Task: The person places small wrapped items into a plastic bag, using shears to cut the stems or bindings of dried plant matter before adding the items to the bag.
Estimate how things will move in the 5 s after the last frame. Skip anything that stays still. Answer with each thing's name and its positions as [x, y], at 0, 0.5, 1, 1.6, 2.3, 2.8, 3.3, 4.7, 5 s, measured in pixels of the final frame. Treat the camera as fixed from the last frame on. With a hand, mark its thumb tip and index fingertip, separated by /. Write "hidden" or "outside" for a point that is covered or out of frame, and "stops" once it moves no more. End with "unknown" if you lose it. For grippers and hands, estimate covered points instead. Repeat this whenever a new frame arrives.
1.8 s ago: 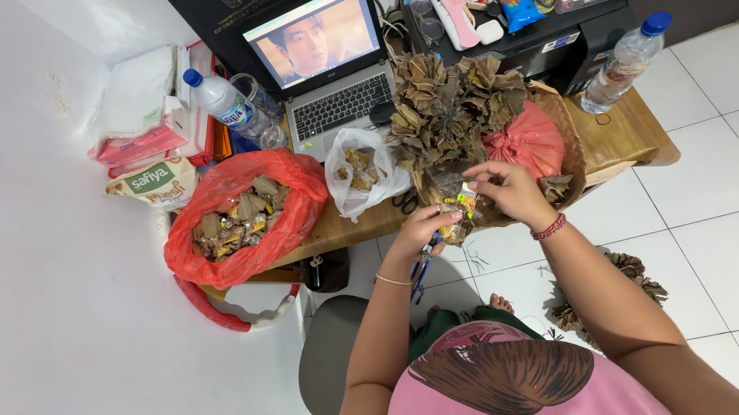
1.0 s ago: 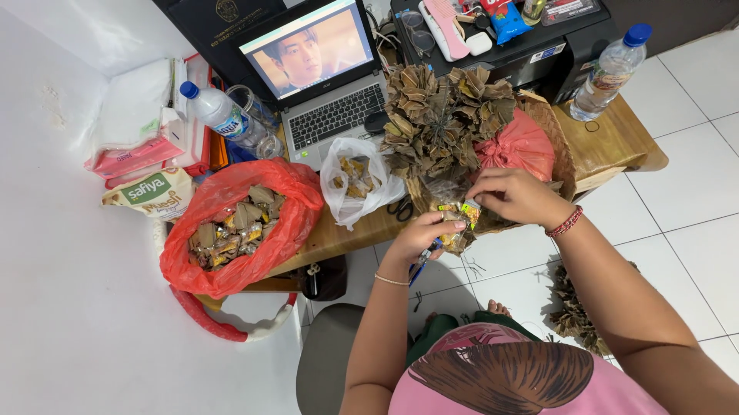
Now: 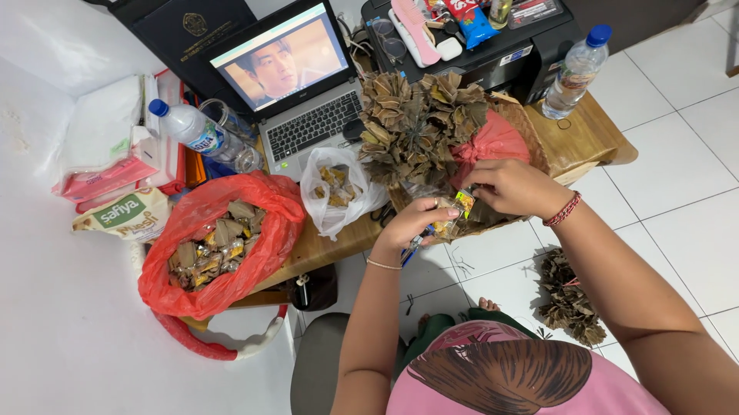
blue stapler: [413, 248] [427, 244] [428, 246] [422, 248] [424, 263] [446, 265] [429, 272] [418, 256] [449, 248]
small green and yellow staple box: [464, 203] [482, 205] [487, 201] [478, 204] [468, 193] [462, 186] [433, 197] hidden [357, 225]
dried leaf piece with yellow packet: [446, 220] [463, 221] [462, 219] [457, 221] [436, 212] [437, 203] [409, 214] [367, 215] [407, 197]
left hand: [456, 214]/[457, 215] [472, 213]/[471, 217] [471, 214]/[469, 217] [469, 216]/[466, 219] [441, 196]/[442, 201] [434, 187]/[429, 202] [404, 202]/[407, 212] [353, 213]/[373, 217] [393, 192]/[412, 198]
right hand: [473, 195]/[465, 188] [495, 198]/[496, 193] [520, 167]/[510, 162] [482, 191]/[475, 184] [480, 180]/[479, 169] [472, 174]/[474, 164] [438, 197]/[440, 183] [395, 228]/[391, 214] [428, 220]/[423, 216]

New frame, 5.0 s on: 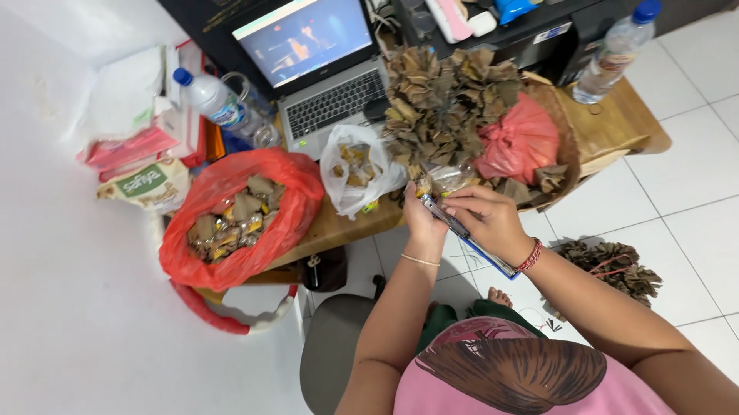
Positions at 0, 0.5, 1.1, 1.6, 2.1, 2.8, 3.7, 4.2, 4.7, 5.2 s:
blue stapler: [466, 237] [510, 248] [509, 246] [507, 243] [485, 217] [523, 216] [532, 191] [520, 189] [470, 182] [357, 244]
dried leaf piece with yellow packet: [424, 184] [446, 183] [444, 182] [446, 182] [438, 185] [478, 181] [500, 193] [494, 192] [440, 202] [296, 253]
left hand: [410, 179]/[429, 186] [444, 173]/[458, 180] [442, 174]/[457, 181] [429, 174]/[453, 184] [413, 177]/[430, 184] [473, 165]/[452, 182] [505, 194]/[492, 179] [496, 192]/[493, 197] [435, 202]/[428, 188] [289, 250]/[292, 252]
right hand: [448, 207]/[443, 203] [475, 198]/[473, 204] [473, 199]/[471, 204] [472, 208]/[462, 209] [509, 233]/[504, 216] [535, 194]/[513, 195] [514, 204]/[514, 176] [504, 202]/[510, 184] [460, 198]/[454, 177] [346, 249]/[346, 238]

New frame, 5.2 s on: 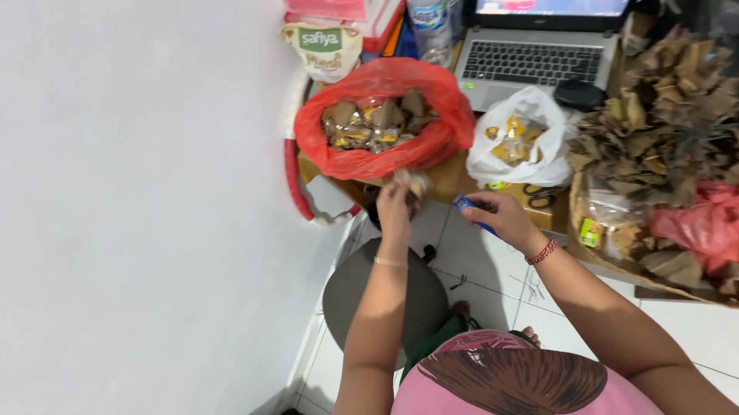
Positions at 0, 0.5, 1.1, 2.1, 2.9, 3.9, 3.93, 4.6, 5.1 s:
blue stapler: [473, 212] [518, 237] outside [705, 264] [521, 143] [658, 231] [666, 240] [712, 289] [719, 293]
folded dried leaf piece: hidden hidden [655, 268] [653, 257] [462, 220] [558, 213] [566, 216] [662, 265] [651, 263]
small clear packet with yellow contents: hidden hidden hidden hidden [506, 150] [597, 225] [602, 231] [668, 286] [653, 284]
left hand: [408, 177]/[406, 181] [469, 152]/[429, 131] [643, 263]/[639, 248] [648, 254]/[648, 241] [458, 214]/[453, 209] [566, 226]/[565, 213] [575, 231]/[575, 217] [682, 284]/[679, 263] [661, 290]/[658, 260]
right hand: [462, 210]/[463, 200] [507, 226]/[507, 218] [738, 276]/outside [664, 267]/[690, 255] [521, 154]/[527, 141] [612, 226]/[629, 212] [615, 233]/[633, 218] [685, 286]/[717, 270] [678, 286]/[710, 276]

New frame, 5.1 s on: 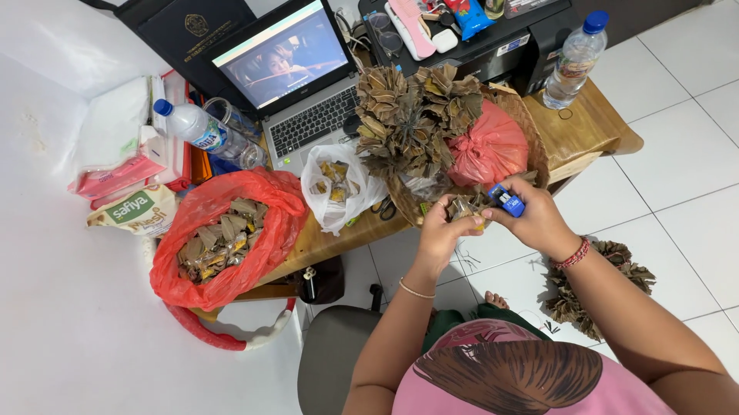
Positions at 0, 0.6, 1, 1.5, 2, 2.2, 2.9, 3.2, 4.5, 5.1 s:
blue stapler: [506, 201] [504, 194] [506, 209] [503, 207] [501, 198] [506, 178] [490, 182] [481, 192] [422, 199] [357, 249]
folded dried leaf piece: [463, 207] [461, 205] [467, 197] [466, 200] [463, 196] [460, 206] [466, 207] [458, 208] [381, 219] hidden
small clear packet with yellow contents: [475, 220] [472, 215] [469, 209] [470, 212] [465, 209] [463, 215] [464, 219] [455, 219] [379, 228] hidden
left hand: [481, 221]/[469, 201] [476, 219]/[459, 196] [468, 209]/[454, 192] [474, 212]/[463, 193] [461, 201]/[457, 193] [459, 208]/[457, 204] [465, 206]/[461, 198] [457, 205]/[451, 197] [368, 217]/[370, 219] [208, 221]/[203, 236]
right hand: [485, 212]/[494, 193] [484, 208]/[486, 191] [487, 219]/[482, 181] [484, 220]/[489, 201] [481, 211]/[482, 191] [478, 197]/[484, 171] [466, 194]/[469, 181] [472, 210]/[462, 156] [410, 198]/[405, 187] [336, 241]/[339, 244]

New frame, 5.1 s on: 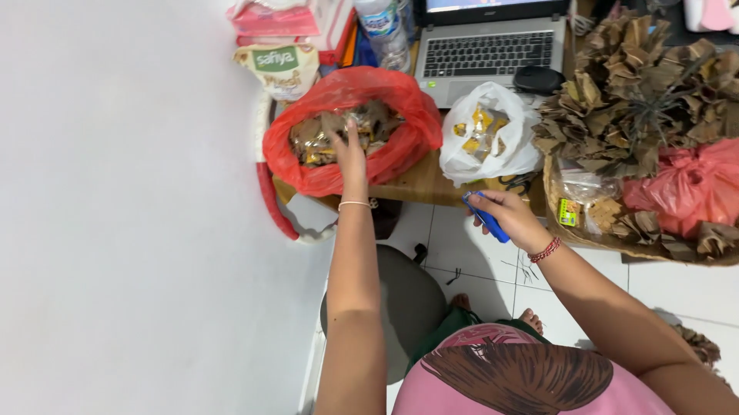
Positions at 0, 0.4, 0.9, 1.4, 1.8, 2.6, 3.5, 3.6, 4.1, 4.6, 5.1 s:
blue stapler: [486, 218] [542, 237] [595, 263] [583, 232] [613, 225] outside outside outside outside outside outside
small clear packet with yellow contents: hidden hidden [481, 129] [502, 159] [578, 237] [715, 290] outside outside outside [713, 258] [693, 255]
folded dried leaf piece: hidden hidden hidden hidden hidden hidden outside outside [735, 250] [707, 239] [688, 233]
left hand: [351, 115]/[329, 126] [476, 147]/[481, 141] [495, 151]/[497, 149] [492, 168]/[489, 158] [567, 227]/[582, 225] [724, 276]/[727, 274] outside outside/[738, 235] outside [714, 251]/[689, 223] [696, 244]/[683, 224]
right hand: [471, 199]/[466, 203] [534, 210]/[524, 218] [598, 236]/[582, 243] [563, 214]/[565, 206] [584, 232]/[598, 213] [716, 289]/[735, 272] outside outside outside outside [714, 249]/outside

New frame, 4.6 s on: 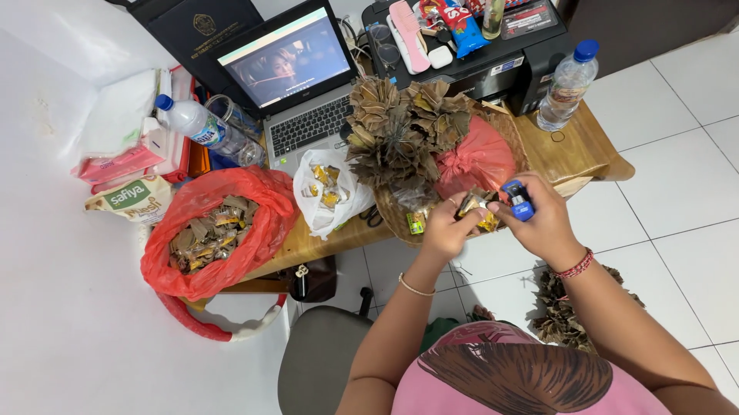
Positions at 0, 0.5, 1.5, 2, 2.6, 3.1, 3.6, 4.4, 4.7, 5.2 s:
blue stapler: [518, 201] [507, 201] [470, 198] [467, 199] [470, 199] [472, 197] [468, 202] [461, 215] [460, 216] [465, 203]
small clear packet with yellow contents: [483, 216] [467, 219] [441, 225] [440, 226] [439, 221] [439, 217] [428, 214] [437, 216] [438, 217] [446, 240]
folded dried leaf piece: [473, 204] [457, 205] [430, 214] [428, 215] [429, 211] [429, 206] [422, 202] [435, 207] [436, 208] [437, 222]
left hand: [482, 211]/[471, 195] [462, 211]/[457, 199] [437, 220]/[438, 223] [436, 221]/[435, 222] [435, 222]/[435, 217] [432, 217]/[431, 215] [424, 209]/[422, 207] [434, 217]/[432, 209] [436, 220]/[430, 211] [443, 235]/[440, 239]
right hand: [491, 203]/[505, 189] [474, 210]/[491, 193] [442, 211]/[453, 196] [439, 213]/[449, 195] [444, 214]/[451, 197] [447, 210]/[455, 196] [458, 213]/[457, 173] [444, 228]/[454, 217] [442, 227]/[455, 219] [442, 223]/[444, 198]

